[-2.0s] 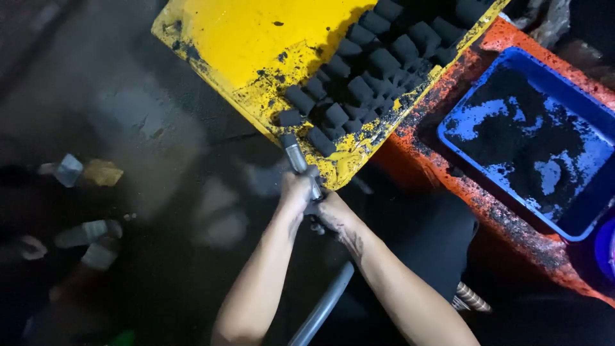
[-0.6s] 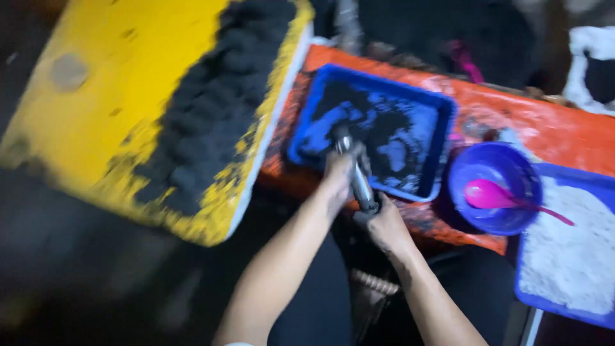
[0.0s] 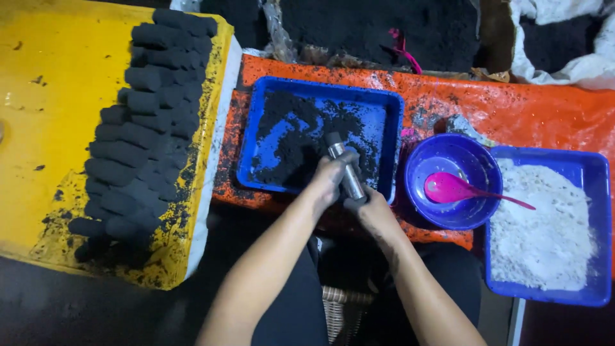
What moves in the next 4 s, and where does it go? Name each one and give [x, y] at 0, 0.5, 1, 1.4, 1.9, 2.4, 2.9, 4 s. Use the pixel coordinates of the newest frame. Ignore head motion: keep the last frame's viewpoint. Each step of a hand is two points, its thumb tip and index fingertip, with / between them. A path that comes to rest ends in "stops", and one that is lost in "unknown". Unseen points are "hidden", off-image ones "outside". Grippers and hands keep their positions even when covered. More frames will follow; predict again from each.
shiny metal tube mold: [347, 173] [340, 179] [344, 177] [363, 170] [380, 150] [360, 137] [364, 138] [366, 141]
dark plunger rod: [357, 203] [367, 204] [375, 202] [385, 200] [386, 179] [370, 163] stops
black cylindrical charcoal briquette: [332, 138] [314, 156] [303, 153] [287, 144] [280, 134] [270, 148] [263, 153] hidden
left hand: [356, 155]/[355, 162] [327, 156]/[328, 150] [311, 151]/[311, 147] [299, 153]/[296, 140] [293, 144]/[283, 128] [276, 156]/[268, 129] [267, 159]/[264, 139] [261, 159]/[263, 148]
right hand: [336, 203]/[348, 192] [350, 204]/[358, 195] [357, 204]/[367, 198] [365, 200]/[379, 197] [376, 185]/[390, 178] [365, 172]/[380, 151] [355, 175]/[379, 150] [354, 176]/[376, 155]

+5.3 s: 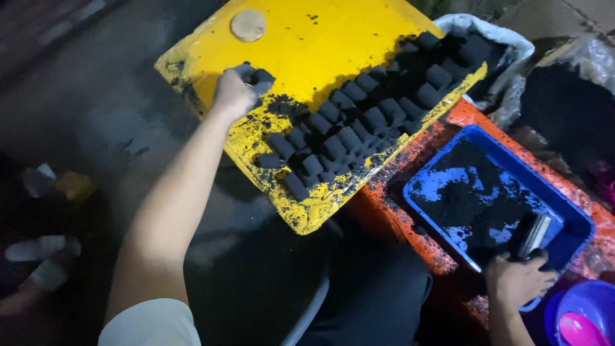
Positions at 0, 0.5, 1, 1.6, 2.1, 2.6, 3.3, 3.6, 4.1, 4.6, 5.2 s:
black cylindrical charcoal briquette: [261, 78] [342, 83] [380, 78] [376, 77] hidden hidden [366, 83] stops
black cylindrical charcoal briquette: [270, 161] hidden hidden hidden hidden hidden [270, 162] [266, 161] [286, 106] [332, 78] [380, 48]
left hand: [270, 85]/[264, 75] [351, 100]/[342, 90] [374, 90]/[369, 83] [386, 87]/[368, 79] [383, 73]/[380, 65] [380, 62]/[374, 70] [282, 152]/[250, 128] [281, 167]/[260, 157] [313, 105]/[286, 81] [397, 59]/[400, 28] [408, 51]/[392, 53]

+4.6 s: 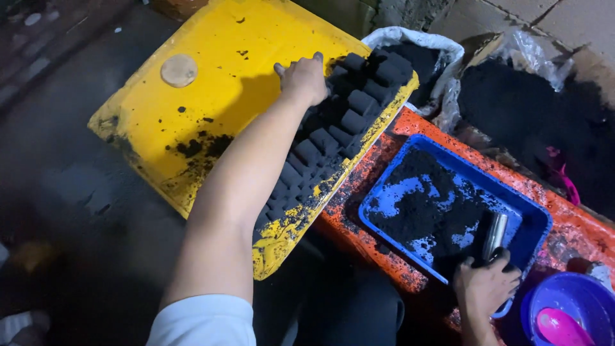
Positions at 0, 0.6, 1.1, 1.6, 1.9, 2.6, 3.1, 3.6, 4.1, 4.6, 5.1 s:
shiny metal tube mold: [495, 235] [497, 236] [495, 235] [491, 236] [489, 235] [492, 235] [493, 235] [495, 237] [507, 238] [521, 239] [533, 242]
black cylindrical charcoal briquette: [270, 110] [318, 71] [331, 95] stops
crumbly black charcoal mixture: [434, 210] [434, 210] [434, 210] [434, 210] [434, 210] [434, 210] [434, 210] [434, 210] [434, 210] [434, 210] [450, 213]
left hand: [323, 86]/[320, 55] [330, 78]/[318, 80] [291, 69]/[290, 70] [201, 170]/[171, 138] [235, 157]/[213, 121] [237, 149]/[242, 143] [223, 154]/[231, 139] [213, 131]/[215, 121] [367, 153]/[367, 137] [437, 204]/[440, 202] [430, 251]/[440, 192]
right hand: [472, 259]/[507, 252] [470, 259]/[507, 252] [471, 258]/[507, 252] [471, 261]/[504, 252] [469, 261]/[504, 252] [471, 260]/[506, 252] [472, 260]/[505, 252] [472, 260]/[507, 252] [472, 262]/[509, 255] [476, 261]/[502, 262] [503, 258]/[513, 259]

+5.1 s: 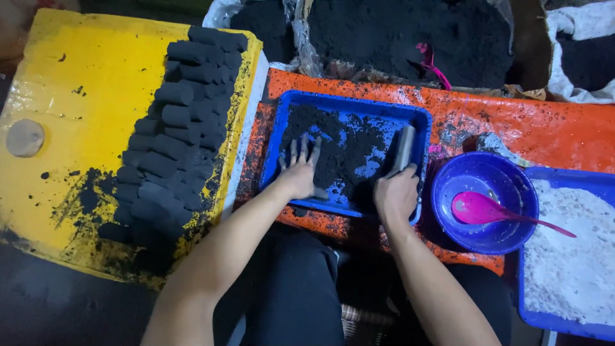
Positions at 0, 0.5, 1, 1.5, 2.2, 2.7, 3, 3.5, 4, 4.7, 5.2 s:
shiny metal tube mold: [405, 148] [405, 151] [393, 143] stops
crumbly black charcoal mixture: [334, 154] [337, 149] [330, 144] [324, 136] [323, 141] [324, 139] [326, 135] [322, 132] [321, 141] [317, 142] [319, 134]
left hand: [329, 198]/[319, 139] [324, 159]/[320, 124] [323, 198]/[306, 138] [333, 147]/[306, 105] [286, 197]/[306, 140] [307, 152]/[302, 125] [319, 119]/[307, 109] [314, 116]/[315, 113] [307, 188]/[289, 160] [316, 182]/[305, 129] [330, 160]/[322, 124]
right hand: [397, 172]/[409, 168] [398, 177]/[416, 171] [357, 215]/[358, 162] [331, 152]/[347, 126] [336, 206]/[337, 159] [346, 149]/[370, 129] [333, 131]/[350, 109] [329, 129]/[334, 112] [362, 186]/[374, 165] [327, 158]/[337, 155] [351, 171]/[350, 143]

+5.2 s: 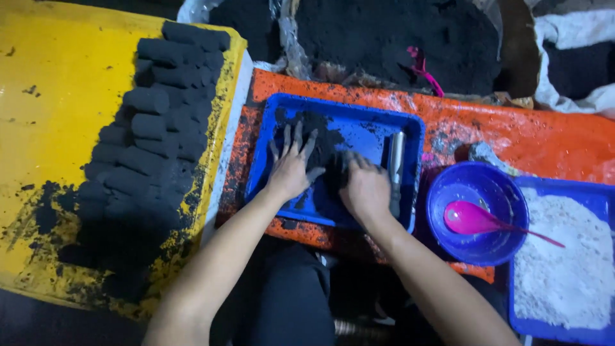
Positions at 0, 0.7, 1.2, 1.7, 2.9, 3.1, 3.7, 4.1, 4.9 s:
shiny metal tube mold: [396, 158] [410, 161] [357, 119] [328, 144] [300, 154] [308, 167] [335, 171] [375, 180] [381, 164]
dark plunger rod: [395, 200] [382, 189] [373, 181] [352, 199] [394, 186] [393, 168] [395, 169] [400, 162] [400, 162]
crumbly black charcoal mixture: [317, 149] [338, 189] [338, 189] [338, 189] [338, 189] [338, 189] [338, 189] [338, 189] [325, 148]
left hand: [323, 170]/[315, 131] [406, 180]/[392, 171] [361, 128]/[348, 130] [324, 105]/[309, 105] [303, 109]/[308, 113] [313, 130]/[308, 130] [334, 144]/[326, 144] [366, 174]/[366, 169] [327, 185]/[336, 146]
right hand: [346, 182]/[345, 153] [397, 203]/[399, 194] [367, 218]/[382, 204] [352, 228]/[364, 206] [393, 214]/[402, 197] [400, 191]/[406, 179] [361, 198]/[378, 176] [349, 182]/[360, 163] [361, 167]/[375, 143]

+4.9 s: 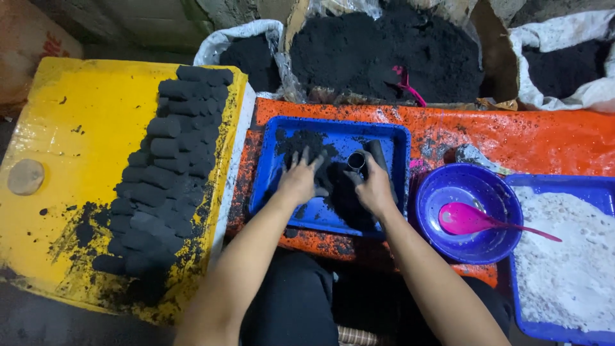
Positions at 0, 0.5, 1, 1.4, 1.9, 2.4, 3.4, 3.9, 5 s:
left hand: [317, 191]/[324, 156] [310, 167]/[313, 159] [318, 198]/[294, 160] [307, 171]/[306, 159] [334, 159]/[337, 149] [347, 165]/[350, 155] [312, 174]/[315, 161] [324, 167]/[329, 154] [344, 160]/[349, 157]
right hand: [346, 172]/[357, 150] [345, 170]/[356, 151] [344, 170]/[355, 149] [343, 171]/[354, 151] [342, 172]/[351, 152] [348, 171]/[355, 155] [344, 167]/[351, 158] stops

